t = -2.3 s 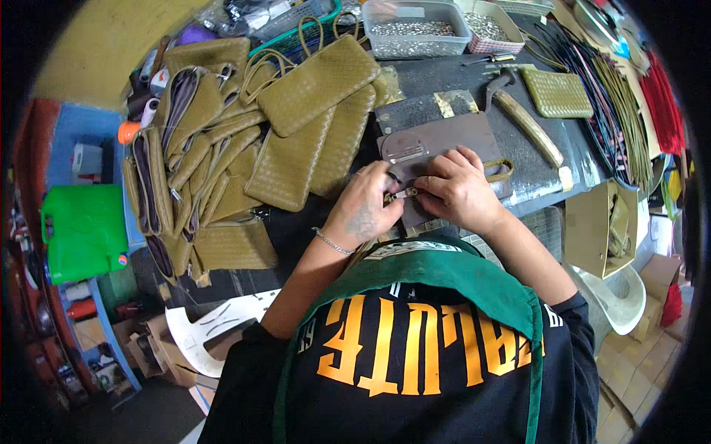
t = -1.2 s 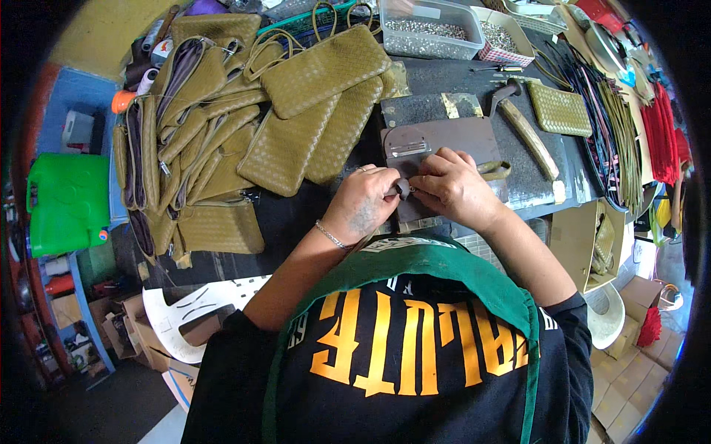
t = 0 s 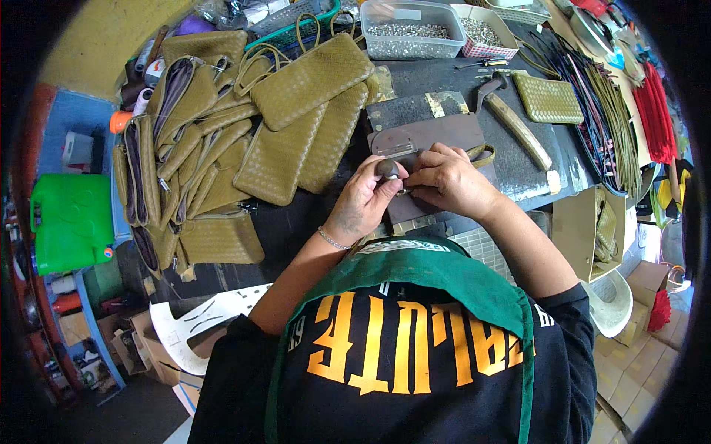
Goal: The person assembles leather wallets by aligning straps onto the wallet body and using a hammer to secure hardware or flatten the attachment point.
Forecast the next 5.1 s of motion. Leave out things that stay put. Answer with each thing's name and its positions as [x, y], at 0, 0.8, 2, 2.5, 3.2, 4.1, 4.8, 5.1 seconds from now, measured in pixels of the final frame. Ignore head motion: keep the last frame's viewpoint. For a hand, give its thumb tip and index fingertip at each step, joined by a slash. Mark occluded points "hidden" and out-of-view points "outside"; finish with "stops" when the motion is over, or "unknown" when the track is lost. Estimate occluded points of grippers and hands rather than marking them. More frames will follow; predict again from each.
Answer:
metal punch with rounded head: [388, 170] [405, 182] [398, 175] [400, 178] [395, 180] [397, 194] [392, 201] [388, 200]
olive leather wrist strap loop: [479, 155] [485, 155] [480, 183] [484, 186] [487, 173] [473, 152] [471, 151] [472, 157]
left hand: [399, 180]/[401, 172] [412, 195]/[409, 183] [408, 188]/[405, 179] [408, 189]/[406, 180] [409, 193]/[405, 184] [387, 201]/[388, 189] [389, 202]/[390, 193] [390, 203]/[391, 194]

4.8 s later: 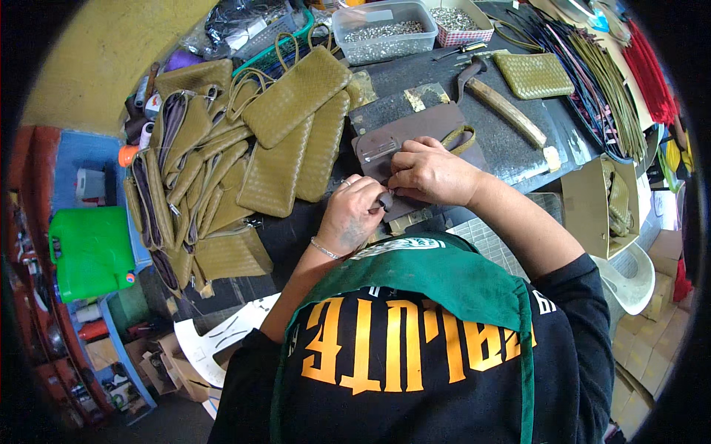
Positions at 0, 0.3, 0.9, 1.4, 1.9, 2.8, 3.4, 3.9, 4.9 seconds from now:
metal punch with rounded head: [384, 201] [380, 200] [353, 176] [377, 176] [368, 177] [388, 175] [387, 186] [383, 185] [385, 170]
olive leather wrist strap loop: [457, 140] [458, 146] [459, 147] [461, 146] [455, 136] [459, 132] [463, 143] [474, 169] [470, 155]
olive woven leather wallet: hidden hidden [363, 232] [352, 245] [342, 257] [334, 257] [343, 246] stops
left hand: [382, 202]/[380, 194] [383, 203]/[382, 194] [377, 194]/[376, 183] [389, 184]/[390, 177] [375, 206]/[363, 180] [379, 184]/[379, 170] [383, 188]/[383, 182] [379, 186]/[379, 179] [393, 182]/[391, 170]
right hand: [404, 196]/[399, 188] [406, 199]/[398, 190] [408, 197]/[403, 188] [407, 191]/[401, 178] [405, 182]/[397, 173] [412, 179]/[399, 172] [416, 188]/[399, 179] [409, 188]/[397, 178] [410, 187]/[400, 178]

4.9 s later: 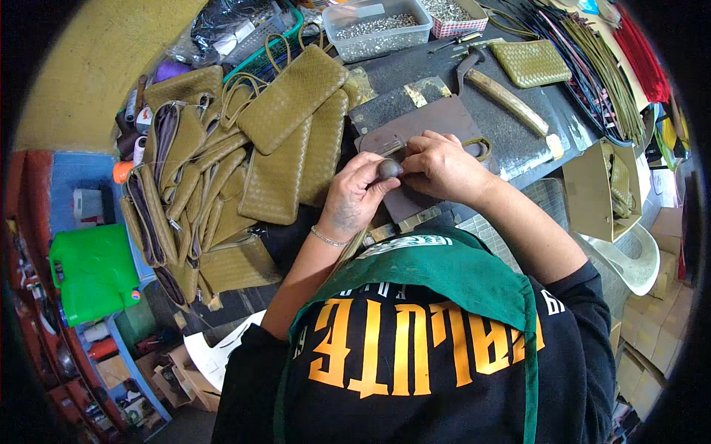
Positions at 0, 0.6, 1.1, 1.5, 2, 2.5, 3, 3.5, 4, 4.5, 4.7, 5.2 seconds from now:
metal punch with rounded head: [390, 170] [365, 169] [321, 175] [341, 177] [343, 169] [348, 171] [353, 171] [360, 169] [363, 171] [362, 168] [359, 169] [363, 162]
olive leather wrist strap loop: [474, 149] [399, 172] [364, 97] [385, 96] [409, 99] [410, 101] [421, 107] [439, 110] [441, 111] [446, 117] [443, 128] [445, 141]
olive woven leather wallet: [355, 246] [345, 259] [340, 256] [355, 251] [360, 246] [368, 239] [368, 240] [366, 238] [370, 237] [366, 238] [361, 242] [356, 238]
left hand: [399, 181]/[395, 169] [381, 187]/[369, 169] [356, 172]/[339, 186] [372, 178]/[355, 191] [377, 175]/[365, 181] [384, 179]/[359, 184] [390, 178]/[369, 188] [393, 180]/[370, 184] [395, 175]/[376, 186] [393, 176]/[373, 185] [388, 178]/[369, 186] [386, 180]/[372, 179]
right hand: [415, 184]/[405, 177] [416, 171]/[407, 159] [402, 108]/[401, 104] [373, 132]/[364, 142] [389, 138]/[382, 152] [392, 124]/[392, 122] [404, 139]/[397, 130] [408, 162]/[400, 149] [408, 158]/[405, 148] [407, 160]/[407, 156] [412, 154]/[411, 150] [421, 151]/[427, 144]

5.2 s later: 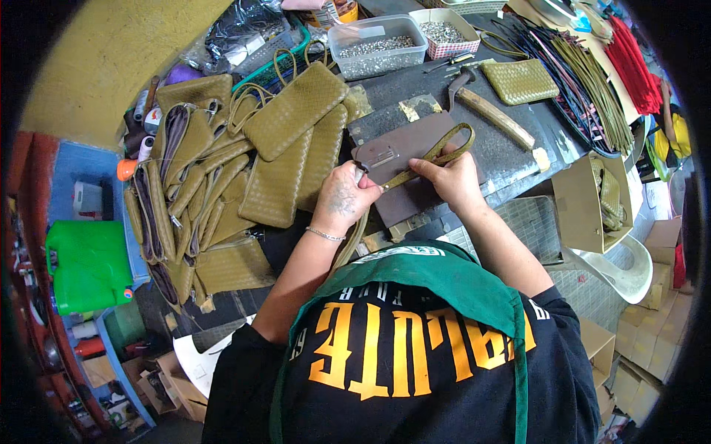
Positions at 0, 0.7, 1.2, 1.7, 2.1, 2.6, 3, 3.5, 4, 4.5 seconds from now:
metal punch with rounded head: [360, 171] [362, 179] [389, 200] [382, 205] [384, 208] [359, 187] [360, 182] [317, 151] [307, 155] [321, 152]
olive leather wrist strap loop: [437, 153] [447, 148] [458, 154] [446, 140] [465, 162] [462, 165] [402, 187] [394, 129] [357, 90] [340, 60]
olive woven leather wallet: [351, 241] [356, 239] hidden hidden hidden [357, 244] [348, 257] [339, 236] [339, 239] [351, 224]
left hand: [381, 188]/[368, 187] [385, 196]/[367, 192] [383, 201]/[383, 193] [377, 209]/[384, 196] [383, 207]/[383, 197] [380, 202]/[377, 192] [375, 208]/[361, 192] [348, 160]/[334, 170] [343, 162]/[317, 177] [354, 153]/[331, 168]
right hand: [415, 162]/[421, 156] [413, 194]/[398, 184] [415, 196]/[401, 187] [412, 193]/[402, 191] [408, 201]/[403, 193] [405, 203]/[400, 196] [427, 186]/[419, 172] [443, 114]/[414, 104] [360, 18]/[370, 6] outside

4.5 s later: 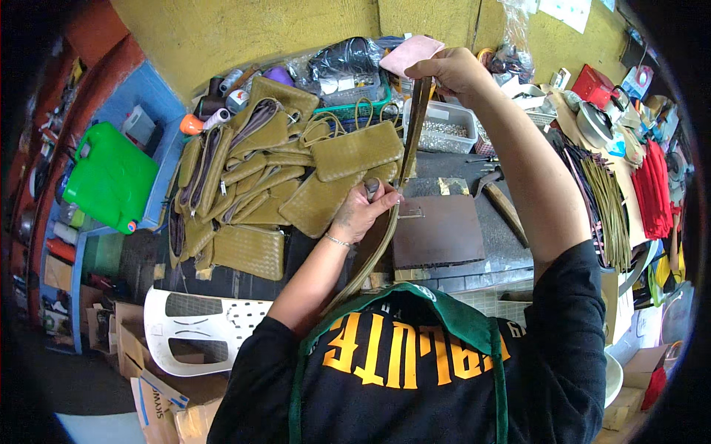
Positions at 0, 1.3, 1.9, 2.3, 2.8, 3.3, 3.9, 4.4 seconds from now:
metal punch with rounded head: [372, 188] [376, 196] [394, 237] [384, 229] [383, 234] [396, 243] [390, 240] [393, 233]
olive leather wrist strap loop: [414, 128] [418, 134] [458, 214] [452, 225] [437, 232] [467, 229] stops
olive woven leather wallet: [371, 251] [375, 251] [377, 269] [368, 270] [362, 275] [361, 283] [366, 282] [368, 281]
left hand: [396, 198]/[374, 203] [395, 199]/[379, 210] [400, 232]/[388, 227] [396, 235]/[384, 230] [393, 240]/[381, 236] [403, 244]/[396, 237] stops
right hand: [407, 72]/[416, 75] [413, 88]/[428, 91] [507, 203]/[505, 199] [500, 218]/[500, 218] [458, 234]/[465, 210] [417, 247]/[419, 238] stops

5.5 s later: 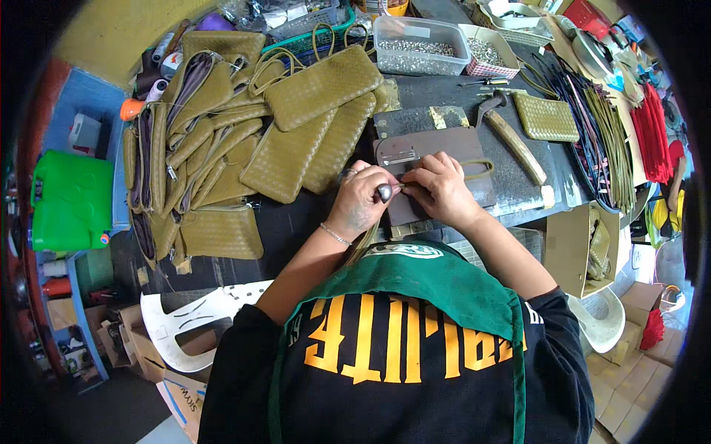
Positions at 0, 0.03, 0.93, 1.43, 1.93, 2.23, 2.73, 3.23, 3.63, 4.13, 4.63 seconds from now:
metal punch with rounded head: [382, 193] [383, 193] [373, 181] [393, 185] [398, 198] [387, 185] [388, 176] [399, 186] stops
olive leather wrist strap loop: [473, 169] [472, 166] [475, 153] [475, 154] [472, 156] [471, 156] [470, 157] [471, 162] [472, 167] [471, 182] [454, 186]
left hand: [396, 188]/[390, 186] [395, 188]/[390, 186] [388, 200]/[381, 185] [400, 197]/[392, 187] [398, 198]/[391, 192] [397, 198]/[388, 189] [401, 185]/[400, 179] [411, 196]/[404, 184] [410, 193]/[403, 184] [410, 192]/[406, 181] [413, 197]/[405, 189]
right hand: [412, 191]/[407, 182] [411, 189]/[406, 181] [406, 192]/[414, 176] [407, 193]/[412, 179] [416, 197]/[412, 191] [415, 197]/[412, 192] [414, 196]/[410, 189] [418, 198]/[418, 191] [419, 202]/[414, 184] [408, 204]/[401, 168] [504, 154]/[515, 131]

